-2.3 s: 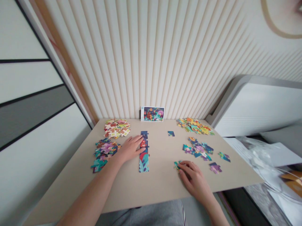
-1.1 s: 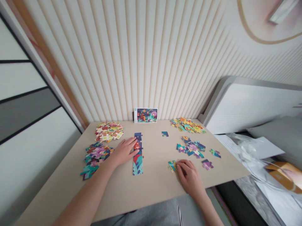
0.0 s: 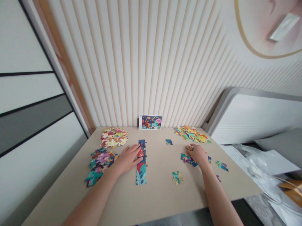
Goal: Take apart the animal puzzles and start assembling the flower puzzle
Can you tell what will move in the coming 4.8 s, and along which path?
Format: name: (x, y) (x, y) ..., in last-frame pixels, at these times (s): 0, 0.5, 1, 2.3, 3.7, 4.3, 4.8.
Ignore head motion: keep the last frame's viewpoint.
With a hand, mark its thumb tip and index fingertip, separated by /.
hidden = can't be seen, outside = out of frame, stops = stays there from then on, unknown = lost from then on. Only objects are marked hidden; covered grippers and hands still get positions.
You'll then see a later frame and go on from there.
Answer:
navy puzzle piece with orange flower: (190, 148) (158, 152) (161, 149) (164, 156) stops
blue and teal puzzle piece: hidden hidden hidden (190, 148) (171, 157) stops
navy edge piece with teal and yellow leaves: hidden hidden hidden hidden (192, 149) (188, 139) (171, 152)
right hand: (188, 150)/(191, 145) (162, 154)/(155, 147) (165, 151)/(159, 148) (187, 149)/(190, 145) (191, 149)/(193, 147) (190, 136)/(189, 136) (178, 144)/(176, 143)

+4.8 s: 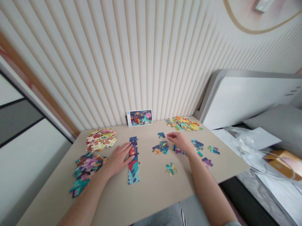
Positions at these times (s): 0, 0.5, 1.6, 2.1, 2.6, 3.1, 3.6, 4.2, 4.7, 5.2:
navy edge piece with teal and yellow leaves: (164, 145) (164, 145) (164, 145) (164, 145) (164, 145) (164, 145) (154, 139) (149, 137) stops
navy edge piece with leaf tips: hidden hidden hidden hidden hidden hidden hidden hidden (188, 152) (180, 144)
right hand: (169, 137)/(168, 135) (192, 145)/(190, 142) (191, 148)/(191, 146) (193, 147)/(195, 145) (186, 151)/(186, 148) (173, 151)/(171, 144) (157, 143)/(155, 138) (174, 141)/(170, 137) (190, 158)/(185, 148) (180, 149)/(178, 142)

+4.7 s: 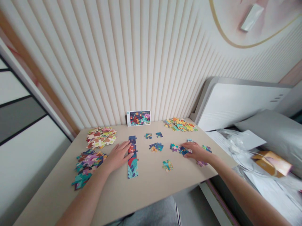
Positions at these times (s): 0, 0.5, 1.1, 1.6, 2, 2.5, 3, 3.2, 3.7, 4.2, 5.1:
navy edge piece with leaf tips: (183, 150) (176, 143) (154, 137) (153, 137) (153, 137) (154, 137) (153, 137) (153, 137) (152, 136) (155, 136) (155, 135)
right hand: (185, 156)/(180, 146) (176, 147)/(174, 141) (154, 139)/(153, 134) (152, 139)/(152, 136) (153, 140)/(152, 134) (162, 137)/(160, 135) (153, 140)/(150, 136) (153, 139)/(151, 136) (152, 139)/(148, 137) (158, 136)/(153, 134) (164, 135)/(161, 131)

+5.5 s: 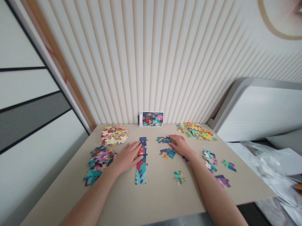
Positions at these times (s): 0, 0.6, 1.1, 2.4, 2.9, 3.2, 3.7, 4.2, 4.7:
left hand: (142, 156)/(143, 146) (162, 150)/(163, 143) stops
right hand: (170, 143)/(168, 137) (171, 140)/(169, 135) (171, 137)/(171, 132) (185, 134)/(182, 133) (178, 141)/(176, 138) (177, 141)/(174, 137) (175, 142)/(171, 141) stops

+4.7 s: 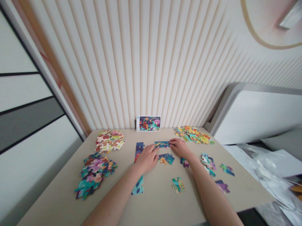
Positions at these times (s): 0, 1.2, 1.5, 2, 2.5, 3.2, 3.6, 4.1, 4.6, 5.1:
navy edge piece with teal and yellow leaves: (158, 144) (158, 144) (158, 144) (162, 144) stops
navy edge piece with leaf tips: (165, 144) (165, 144) (164, 144) (168, 144) (171, 144) stops
dark blue corner puzzle piece: (171, 144) (170, 143) (169, 143) hidden hidden (179, 144) stops
white and teal puzzle piece: (205, 158) (205, 158) (205, 158) (205, 158) (205, 158) (205, 159) (206, 160) (195, 169) stops
left hand: (158, 156)/(160, 148) (158, 155)/(161, 148) (158, 155)/(161, 148) (157, 155)/(158, 154) (146, 160)/(145, 150) (141, 166)/(141, 153) stops
right hand: (171, 145)/(168, 143) (170, 146)/(168, 143) (169, 147)/(165, 143) (170, 148)/(167, 145) (172, 148)/(169, 146) (190, 148)/(189, 144) (210, 165)/(211, 160) (209, 163)/(210, 162) (206, 167)/(209, 161) (207, 162)/(207, 160)

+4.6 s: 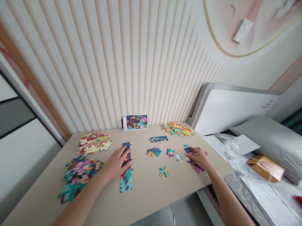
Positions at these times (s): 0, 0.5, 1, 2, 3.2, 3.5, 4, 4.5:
indigo edge piece with small flowers: (188, 150) (187, 149) (178, 144) (141, 163) (137, 144) (133, 144) stops
left hand: (130, 162)/(130, 150) (130, 162)/(130, 150) (130, 162)/(129, 150) (139, 174)/(138, 159) (129, 153)/(129, 145) (127, 154)/(129, 148) stops
right hand: (188, 154)/(190, 149) (187, 150)/(188, 149) (183, 144)/(182, 148) (150, 160)/(150, 160) (137, 145)/(138, 144) (135, 144)/(135, 141) (134, 144)/(134, 141) (132, 145)/(130, 145)

